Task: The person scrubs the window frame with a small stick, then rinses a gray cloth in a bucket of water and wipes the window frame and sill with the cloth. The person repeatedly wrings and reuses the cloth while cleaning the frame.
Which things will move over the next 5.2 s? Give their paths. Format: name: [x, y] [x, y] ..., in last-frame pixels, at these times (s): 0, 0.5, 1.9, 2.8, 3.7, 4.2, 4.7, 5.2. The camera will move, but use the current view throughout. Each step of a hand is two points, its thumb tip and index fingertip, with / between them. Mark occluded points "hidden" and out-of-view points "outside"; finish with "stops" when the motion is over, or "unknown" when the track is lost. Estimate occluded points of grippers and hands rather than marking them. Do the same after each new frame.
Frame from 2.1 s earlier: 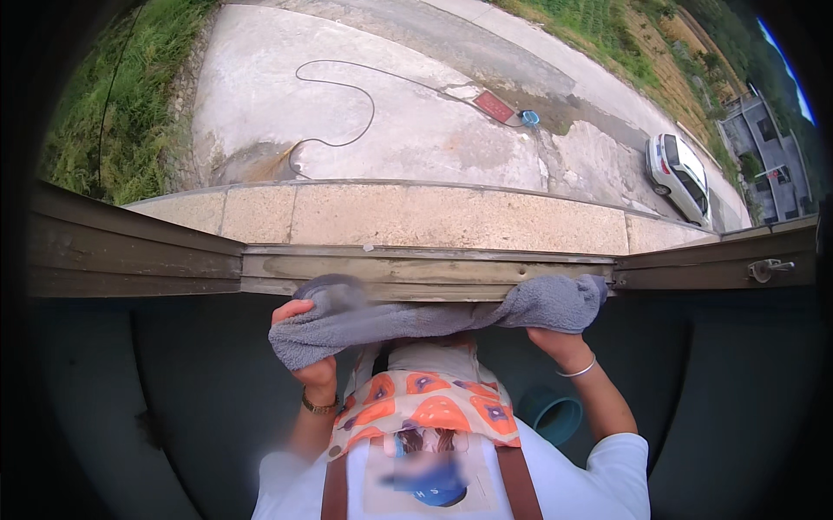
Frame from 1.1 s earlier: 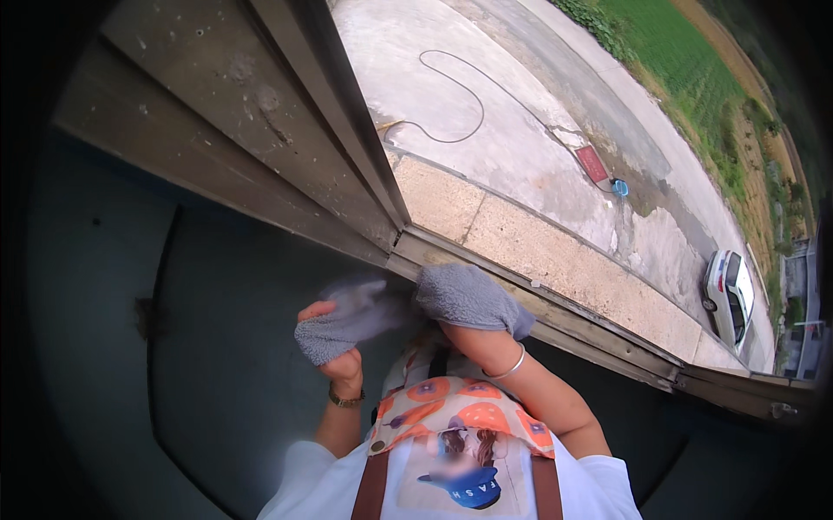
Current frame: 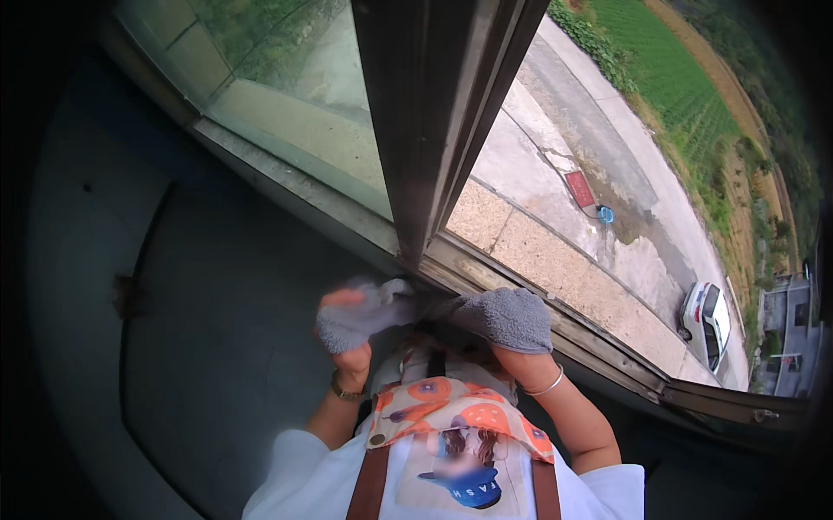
gray cloth: [436, 311] [421, 291] [681, 192] [674, 246] [471, 277] [466, 273] [454, 264] [442, 258]
left hand: [341, 322]/[353, 301] [339, 316]/[355, 298] [575, 55]/[591, 58] [692, 69]/[699, 34] [390, 294]/[399, 275] [393, 299]/[405, 281] [383, 301]/[396, 283] [373, 306]/[384, 286]
right hand: [479, 316]/[480, 313] [421, 284]/[424, 282] [768, 233]/[744, 243] [754, 290]/[776, 276] [443, 280]/[448, 275] [432, 273]/[434, 267] [430, 253]/[428, 242] [424, 240]/[420, 220]

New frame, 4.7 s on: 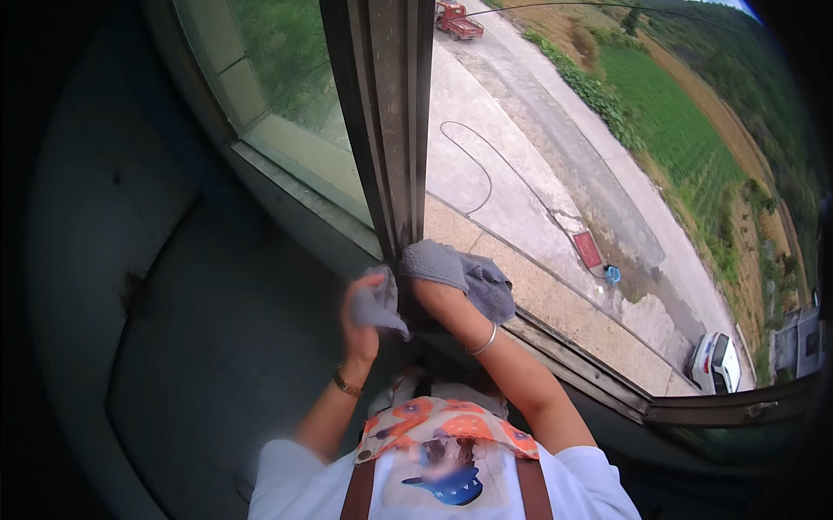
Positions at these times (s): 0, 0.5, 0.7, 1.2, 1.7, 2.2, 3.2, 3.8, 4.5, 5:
gray cloth: [429, 273] [416, 263] [411, 255] [397, 256] [418, 197] [392, 239] [401, 259] [397, 280] [393, 304] [394, 300]
left hand: [365, 291]/[378, 280] [356, 293]/[367, 280] [356, 293]/[368, 276] [351, 300]/[353, 271] [336, 288]/[334, 257] [321, 272]/[320, 255] [339, 275]/[345, 260] [342, 300]/[360, 289] [337, 319]/[354, 310] [342, 311]/[362, 302]
right hand: [412, 267]/[412, 258] [404, 248]/[402, 232] [407, 236]/[401, 210] [393, 185]/[393, 165] [444, 72]/[430, 37] [402, 178]/[400, 151] [412, 198]/[410, 169] [400, 215]/[404, 189] [401, 272]/[397, 249] [403, 265]/[395, 246]

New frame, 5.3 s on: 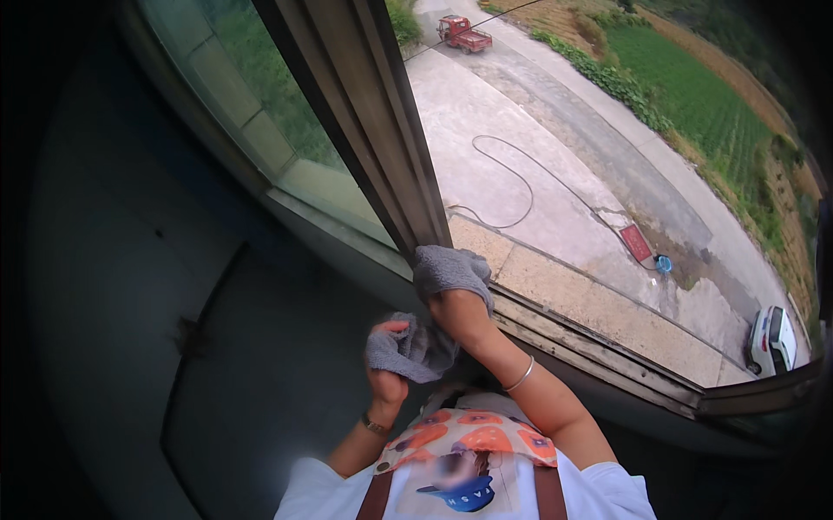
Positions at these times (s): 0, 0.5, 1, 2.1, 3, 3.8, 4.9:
gray cloth: [432, 320] [429, 315] [429, 307] [455, 316] [458, 310] [497, 324] [472, 316]
left hand: [386, 338]/[403, 328] [384, 341]/[397, 328] [380, 339]/[399, 328] [406, 331]/[422, 326] [409, 321]/[426, 316] [440, 342]/[451, 337] [425, 337]/[436, 333]
right hand: [431, 283]/[422, 265] [421, 264]/[414, 239] [424, 274]/[417, 243] [455, 274]/[458, 271] [438, 289]/[446, 287] [527, 282]/[527, 283] [464, 294]/[467, 289]

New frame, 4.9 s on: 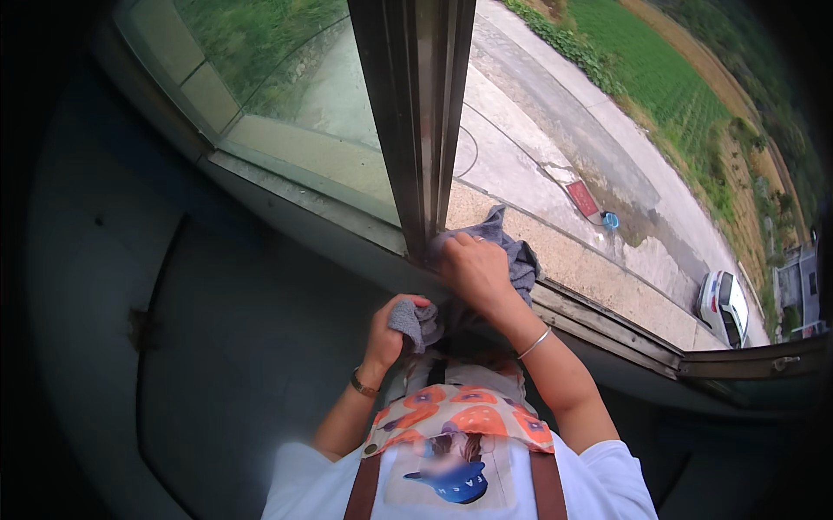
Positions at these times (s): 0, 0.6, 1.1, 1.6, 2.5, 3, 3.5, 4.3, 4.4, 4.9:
gray cloth: [462, 286] [463, 287] [529, 345] [546, 336] [572, 312] [567, 342] [614, 339] [609, 330] [607, 328] [594, 321]
left hand: [411, 312]/[423, 307] [396, 310]/[414, 310] [436, 286]/[452, 281] [469, 262]/[477, 246] [554, 279]/[559, 259] [501, 264]/[522, 247] [523, 291]/[537, 276] [565, 320]/[581, 304] [576, 322]/[588, 308] [575, 257]/[584, 240]
right hand: [451, 262]/[454, 256] [459, 273]/[464, 266] [607, 343]/[611, 334] [614, 321]/[619, 322] [578, 283]/[580, 280] [658, 304]/[659, 299] [697, 349]/[703, 346] [626, 322]/[631, 324] [609, 311]/[615, 313] [648, 281]/[640, 279]

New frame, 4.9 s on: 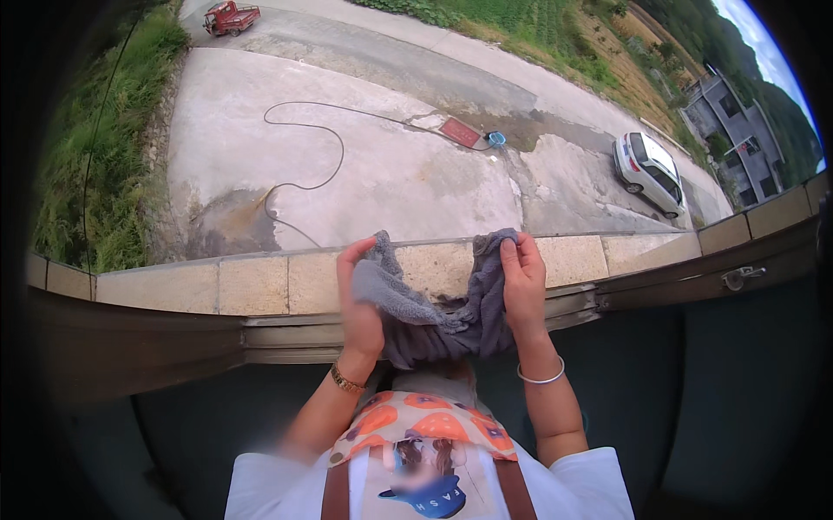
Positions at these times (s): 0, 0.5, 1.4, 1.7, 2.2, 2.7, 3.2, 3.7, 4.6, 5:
gray cloth: [440, 325] [463, 340] [452, 325] [458, 329] [458, 326] [456, 324] [454, 321] [452, 322] [499, 326] [462, 317]
left hand: [378, 271]/[381, 246] [303, 321]/[315, 319] [427, 324]/[433, 307] [411, 325]/[417, 306] [413, 322]/[419, 301] [417, 326]/[422, 302] [421, 322]/[425, 300] [423, 325]/[431, 299] [389, 336]/[385, 308] [428, 332]/[443, 303]
right hand: [496, 240]/[488, 239] [619, 276]/[608, 267] [450, 297]/[453, 294] [482, 294]/[486, 289] [473, 289]/[476, 283] [472, 288]/[477, 282] [468, 292]/[472, 283] [469, 291]/[473, 287] [628, 296]/[628, 288] [465, 298]/[467, 291]

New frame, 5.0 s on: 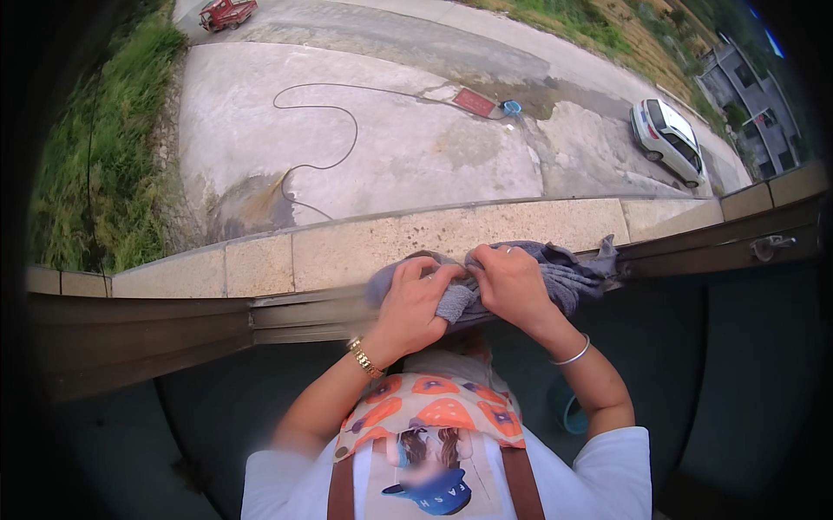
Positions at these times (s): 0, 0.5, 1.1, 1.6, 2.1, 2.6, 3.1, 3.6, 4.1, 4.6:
gray cloth: [475, 289] [478, 287] [480, 290] [528, 329] [481, 319] [489, 302] [484, 314] [472, 315] [462, 286] [475, 316]
left hand: [439, 306]/[454, 275] [447, 303]/[459, 275] [444, 290]/[445, 264] [406, 347]/[393, 318] [439, 319]/[451, 289] [461, 314]/[474, 287] [412, 295]/[418, 259] [403, 337]/[387, 308] [402, 334]/[385, 304] [398, 345]/[382, 317]
right hand: [478, 268]/[479, 260] [475, 265]/[483, 259] [482, 249]/[484, 245] [704, 298]/[702, 283] [531, 287]/[532, 279] [488, 288]/[489, 280] [507, 229]/[510, 216] [468, 213]/[464, 206] [413, 243]/[401, 225] [553, 177]/[545, 176]

